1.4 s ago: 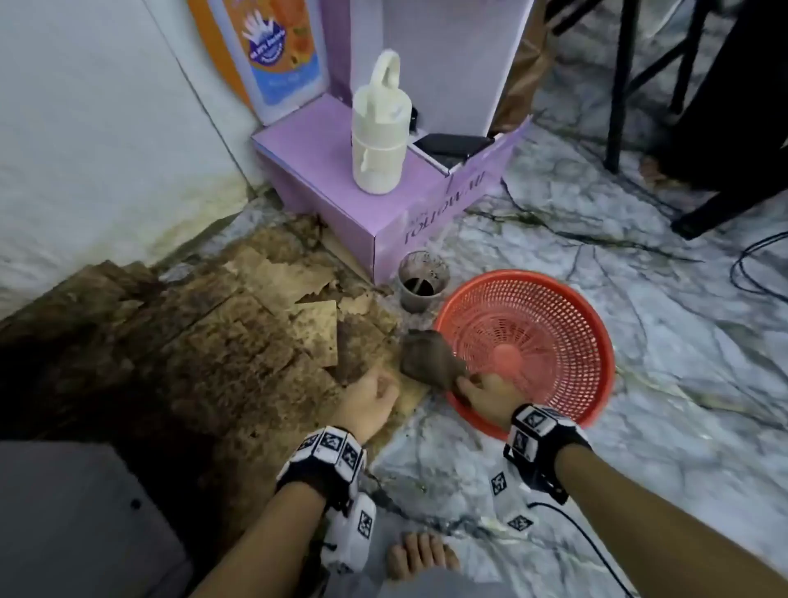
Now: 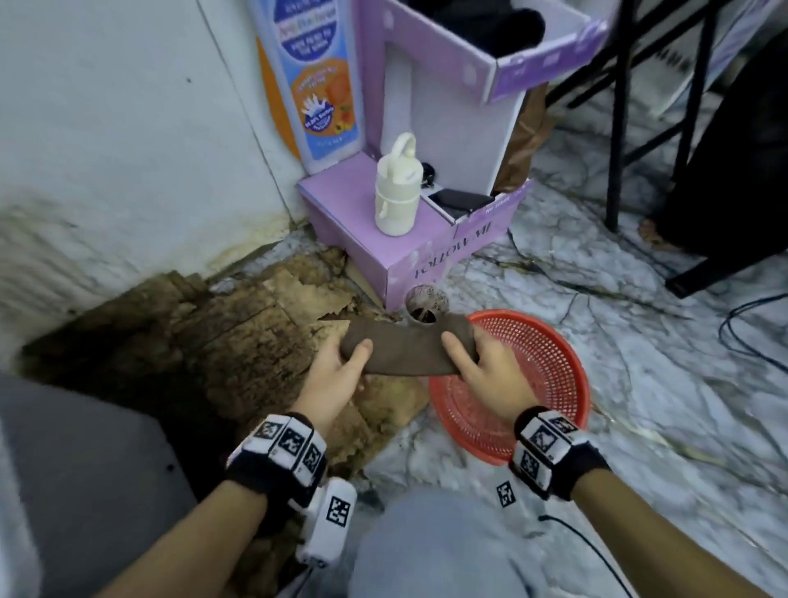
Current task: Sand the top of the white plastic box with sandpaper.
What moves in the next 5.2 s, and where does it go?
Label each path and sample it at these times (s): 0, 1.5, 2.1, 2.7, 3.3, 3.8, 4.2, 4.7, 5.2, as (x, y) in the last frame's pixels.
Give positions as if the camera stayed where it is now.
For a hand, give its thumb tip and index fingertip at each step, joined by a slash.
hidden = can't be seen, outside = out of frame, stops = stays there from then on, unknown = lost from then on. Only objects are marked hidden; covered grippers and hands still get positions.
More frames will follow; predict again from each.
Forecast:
dark brown sandpaper sheet: (408, 346) outside outside outside outside outside outside outside outside
white plastic box with lid: (80, 493) (80, 493) (80, 493) (67, 454) (68, 453) (71, 452) (77, 451) (69, 454) (87, 446)
left hand: (367, 336)/(367, 335) outside outside outside outside outside outside outside outside
right hand: (446, 335)/(450, 345) outside outside outside outside outside outside outside outside

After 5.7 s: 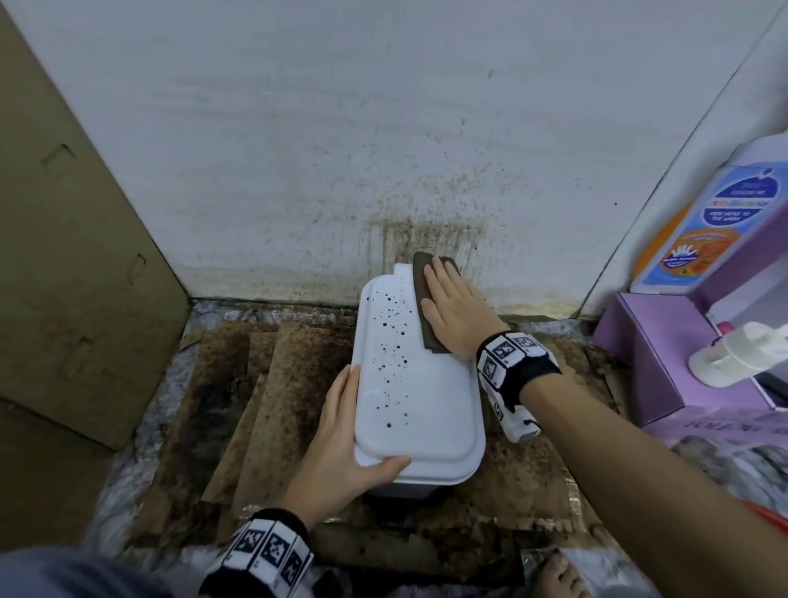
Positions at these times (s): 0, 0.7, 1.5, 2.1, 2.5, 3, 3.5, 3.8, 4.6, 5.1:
dark brown sandpaper sheet: (435, 301) (448, 395) (446, 363) (442, 377) (435, 301) (445, 374) (442, 387) (439, 306) (442, 398) (428, 392)
white plastic box with lid: (415, 382) (410, 385) (417, 391) (413, 387) (415, 382) (409, 389) (408, 385) (413, 382) (405, 395) (399, 395)
left hand: (410, 454)/(356, 363) (409, 457)/(357, 366) (408, 461)/(355, 364) (409, 456)/(356, 364) (408, 454)/(355, 362) (409, 457)/(353, 364) (410, 455)/(355, 364) (409, 453)/(356, 362) (410, 461)/(338, 366) (402, 488)/(345, 364)
right hand: (426, 299)/(431, 266) (432, 402)/(443, 352) (429, 366)/(441, 322) (429, 381)/(439, 333) (425, 300)/(432, 268) (430, 380)/(439, 333) (430, 391)/(437, 341) (425, 298)/(432, 275) (427, 402)/(431, 352) (410, 396)/(414, 346)

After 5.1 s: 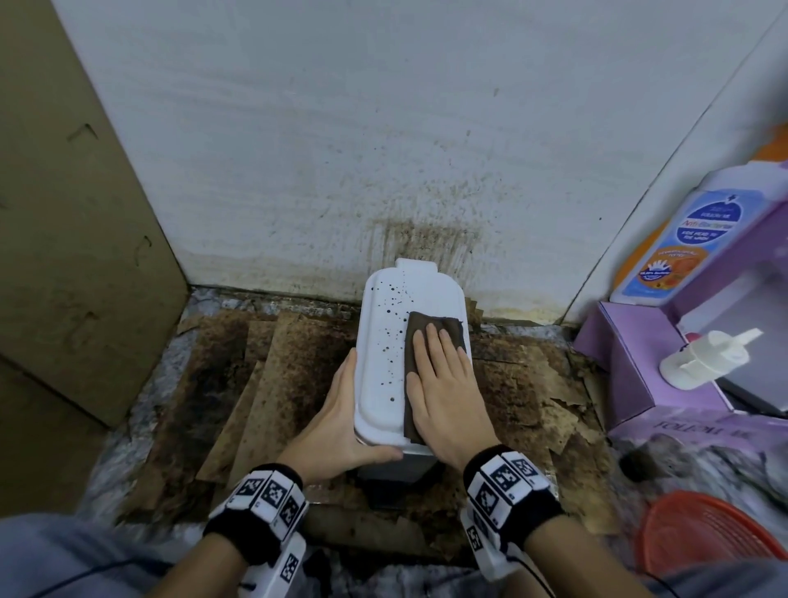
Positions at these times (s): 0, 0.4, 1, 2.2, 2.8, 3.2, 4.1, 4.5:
dark brown sandpaper sheet: (431, 370) (387, 363) (399, 371) (396, 295) (391, 308) (387, 318) (390, 360) (404, 324)
white plastic box with lid: (409, 366) (413, 368) (415, 369) (417, 355) stops
left hand: (405, 454)/(354, 343) (400, 448)/(346, 344) (409, 379)/(395, 337) (409, 299)/(404, 277) unknown
right hand: (416, 372)/(419, 330) (364, 365)/(374, 325) (448, 370)/(466, 336) (453, 367)/(465, 332) unknown

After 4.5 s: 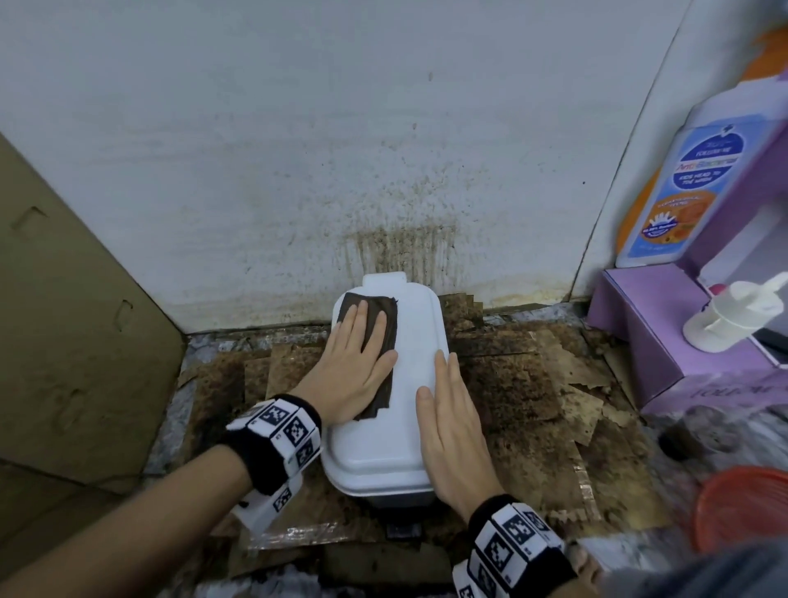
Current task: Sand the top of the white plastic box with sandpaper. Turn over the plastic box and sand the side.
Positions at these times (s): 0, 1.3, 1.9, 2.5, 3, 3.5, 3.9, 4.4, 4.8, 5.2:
dark brown sandpaper sheet: (368, 351) (381, 404) (357, 332) (354, 380) (373, 410) (417, 410) (420, 399) (445, 410) (396, 396) (330, 398)
white plastic box with lid: (388, 388) (386, 400) (382, 392) (382, 394) (385, 402) (388, 405) (388, 405) (386, 401) (336, 398) (315, 400)
left hand: (389, 356)/(378, 315) (402, 420)/(393, 361) (380, 331)/(360, 295) (380, 384)/(353, 335) (407, 420)/(385, 365) (393, 385)/(381, 343) (365, 407)/(363, 376) (362, 411)/(361, 378) (353, 385)/(344, 354) (304, 392)/(291, 349)
right hand: (424, 394)/(433, 363) (423, 412)/(433, 364) (421, 398)/(435, 355) (424, 398)/(436, 357) (440, 391)/(439, 356) (434, 373)/(438, 342) (385, 410)/(413, 368) (439, 390)/(457, 367) (395, 398)/(402, 363) (329, 412)/(338, 373)

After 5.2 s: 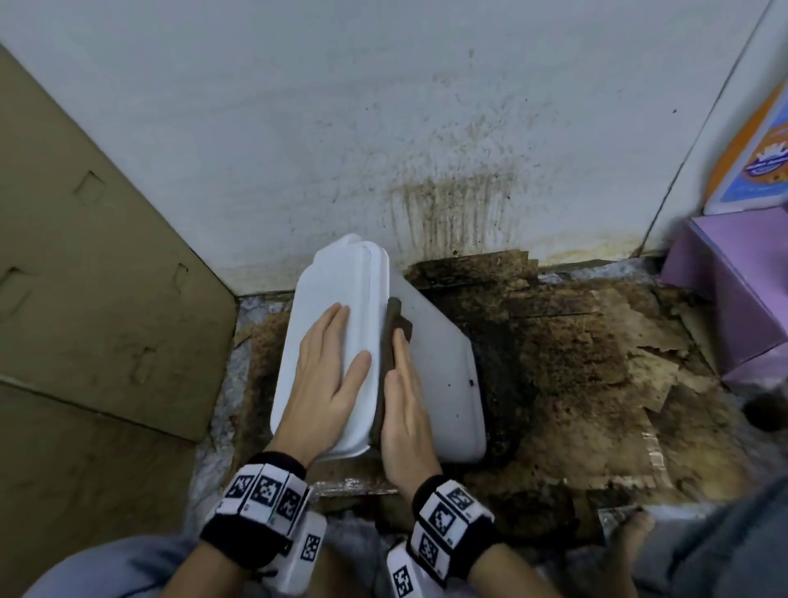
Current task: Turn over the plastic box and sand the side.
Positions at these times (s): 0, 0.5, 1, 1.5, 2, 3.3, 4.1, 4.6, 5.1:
dark brown sandpaper sheet: (390, 358) (455, 395) (397, 366) (454, 397) (451, 392) (458, 361) (393, 357) (457, 409) (400, 378)
white plastic box with lid: (376, 360) (367, 355) (373, 355) (367, 354) (369, 354) (361, 352) (361, 356) (363, 356) (368, 359)
left hand: (364, 351)/(347, 308) (351, 355)/(335, 311) (351, 354)/(336, 311) (349, 353)/(334, 311) (354, 353)/(339, 310) (337, 355)/(324, 312) (348, 354)/(332, 311) (357, 353)/(340, 309) (359, 352)/(343, 309)
right hand: (390, 372)/(397, 333) (449, 400)/(456, 373) (398, 384)/(402, 345) (446, 397)/(460, 374) (439, 395)/(455, 375) (452, 361)/(455, 358) (393, 377)/(396, 338) (454, 412)/(464, 390) (403, 400)/(404, 359)

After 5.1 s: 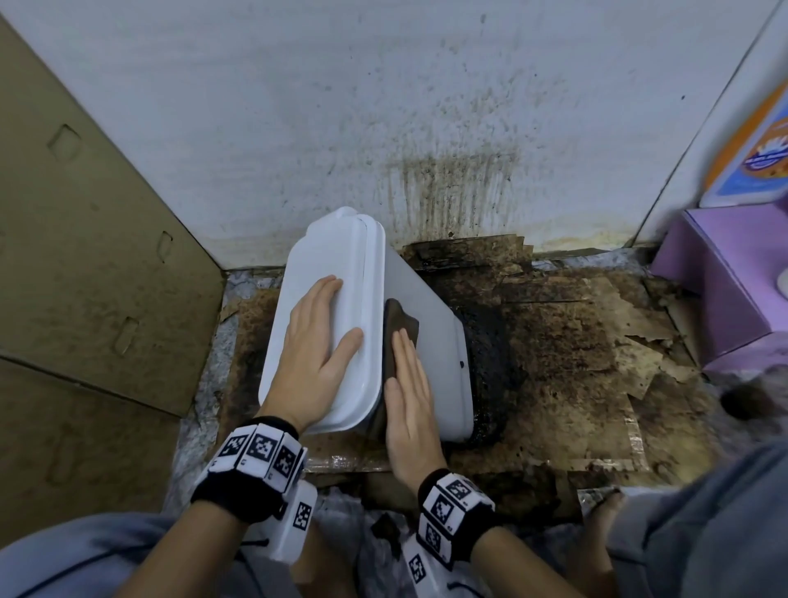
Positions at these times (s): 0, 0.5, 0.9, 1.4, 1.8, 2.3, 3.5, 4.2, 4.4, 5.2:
dark brown sandpaper sheet: (395, 355) (452, 392) (423, 372) (408, 352) (409, 296) (423, 337) (451, 295) (489, 275) (487, 284) (485, 299)
white plastic box with lid: (364, 333) (363, 332) (363, 332) (366, 334) (358, 329) (363, 331) (400, 332) (443, 334) stops
left hand: (355, 326)/(338, 282) (356, 327)/(340, 282) (359, 325)/(341, 280) (370, 325)/(351, 277) (368, 321)/(357, 278) (362, 320)/(360, 278) (423, 326)/(406, 295) (384, 332)/(360, 313) (386, 327)/(371, 302) (389, 326)/(373, 300)
right hand: (397, 377)/(400, 336) (446, 392)/(459, 377) (417, 377)/(428, 352) (413, 371)/(409, 341) (404, 290)/(400, 258) (438, 329)/(418, 312) (443, 318)/(438, 277) (470, 277)/(472, 238) (465, 294)/(463, 254) (472, 302)/(466, 265)

